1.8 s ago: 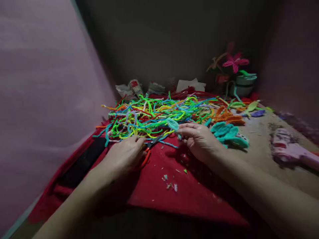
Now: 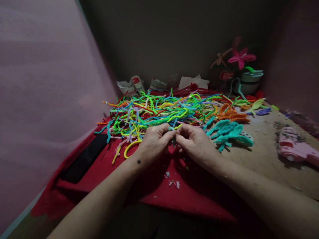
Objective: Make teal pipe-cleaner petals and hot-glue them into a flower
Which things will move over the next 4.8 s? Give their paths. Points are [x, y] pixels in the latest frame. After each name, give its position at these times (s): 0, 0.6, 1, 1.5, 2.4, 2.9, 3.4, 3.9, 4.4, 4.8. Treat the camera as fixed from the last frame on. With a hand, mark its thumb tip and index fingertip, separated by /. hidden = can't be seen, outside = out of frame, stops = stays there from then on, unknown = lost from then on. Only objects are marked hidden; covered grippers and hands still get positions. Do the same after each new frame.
teal pipe-cleaner petal: [173, 131] [172, 133] [171, 134] [170, 134] [173, 141] [173, 141] [177, 127] [176, 128] [176, 130] [175, 131]
left hand: [176, 132]/[169, 141] [176, 135]/[173, 141] [177, 138]/[173, 142] [172, 137]/[171, 138] [173, 135]/[170, 137] [174, 133]/[171, 139] [175, 134]/[174, 138] [177, 138]/[175, 144] [177, 141]/[177, 146] [178, 141]/[176, 146]
right hand: [176, 136]/[178, 140] [176, 139]/[178, 146] [176, 142]/[176, 147] [169, 143]/[173, 147] [170, 145]/[173, 151] [172, 144]/[177, 152] [176, 131]/[179, 137] [174, 133]/[179, 140] stops

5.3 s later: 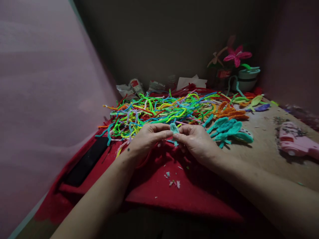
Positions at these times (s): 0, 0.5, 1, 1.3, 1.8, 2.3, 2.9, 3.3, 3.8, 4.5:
teal pipe-cleaner petal: [174, 129] [175, 133] [180, 124] [179, 125] [179, 127] [183, 123] [183, 125] [181, 125] [183, 128] [178, 129]
left hand: [173, 133]/[174, 134] [176, 131]/[175, 136] [179, 137]/[178, 143] [175, 136]/[177, 140] [175, 136]/[172, 142] [179, 133]/[176, 134] [179, 141]/[179, 141] [176, 132]/[174, 140] [177, 140]/[175, 143] [173, 139]/[169, 143]
right hand: [171, 135]/[181, 140] [174, 141]/[178, 145] [175, 127]/[181, 136] [174, 127]/[179, 138] [175, 135]/[180, 139] [177, 129]/[181, 134] [179, 134]/[186, 136] [178, 129]/[176, 135] [179, 136]/[187, 139] [174, 132]/[178, 140]

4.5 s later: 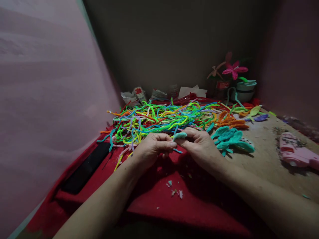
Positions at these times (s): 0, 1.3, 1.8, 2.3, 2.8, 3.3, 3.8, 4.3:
teal pipe-cleaner petal: [180, 136] [179, 135] [174, 129] [205, 124] [209, 130] stops
left hand: [176, 146]/[172, 150] [180, 142]/[173, 149] [180, 138]/[176, 141] [211, 132]/[206, 136] [209, 129]/[204, 137] [146, 121]/[146, 125] [154, 113]/[157, 113] [152, 104]/[151, 106]
right hand: [178, 140]/[181, 147] [186, 126]/[185, 134] [164, 182]/[180, 186] [165, 184]/[178, 185] [166, 180]/[179, 184] [164, 181]/[177, 186] [165, 181]/[178, 185] [165, 181]/[178, 184]

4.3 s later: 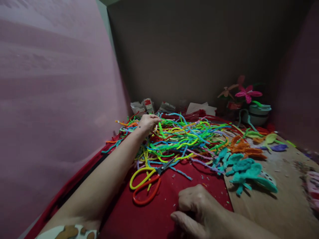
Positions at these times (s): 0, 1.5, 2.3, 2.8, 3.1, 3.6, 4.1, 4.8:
left hand: [163, 120]/[161, 122] [154, 147]/[159, 143] [141, 121]/[142, 122] [142, 127]/[141, 127] [141, 123]/[143, 122] [140, 120]/[143, 120] [142, 120]/[143, 129] [143, 131]/[142, 136]

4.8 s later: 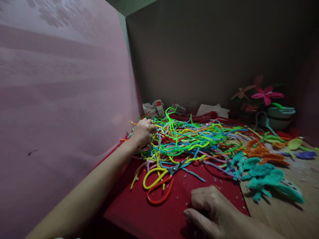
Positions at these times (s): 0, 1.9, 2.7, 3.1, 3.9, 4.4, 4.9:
bent blue pipe cleaner: hidden hidden hidden hidden [158, 124] [157, 118] [158, 114]
left hand: [156, 130]/[154, 135] [165, 141]/[164, 136] [162, 124]/[162, 123] [161, 123]/[161, 122] [155, 124]/[160, 123] [157, 120]/[158, 120] [159, 113]/[158, 114]
right hand: [188, 212]/[203, 224] [201, 161]/[198, 170] [198, 165]/[198, 175] [197, 165]/[196, 176] [197, 167]/[198, 177] [197, 168]/[198, 177] [195, 167]/[196, 175]

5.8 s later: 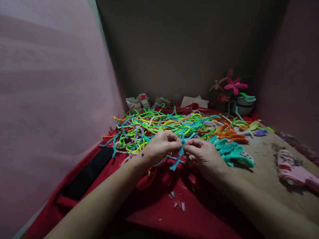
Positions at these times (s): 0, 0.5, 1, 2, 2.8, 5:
long teal pipe cleaner: [176, 159] [175, 159] [166, 155] [166, 155] [166, 155] [177, 147]
bent blue pipe cleaner: [180, 153] [181, 154] [116, 119] [109, 138] stops
left hand: [183, 148]/[182, 149] [178, 149]/[179, 149] [113, 121]/[117, 121] [152, 116]/[151, 114] [138, 108]/[133, 111] outside
right hand: [183, 147]/[185, 149] [184, 150]/[186, 148] [179, 153]/[180, 154] [176, 155]/[179, 159] [176, 156]/[179, 158] [192, 137]/[190, 142]

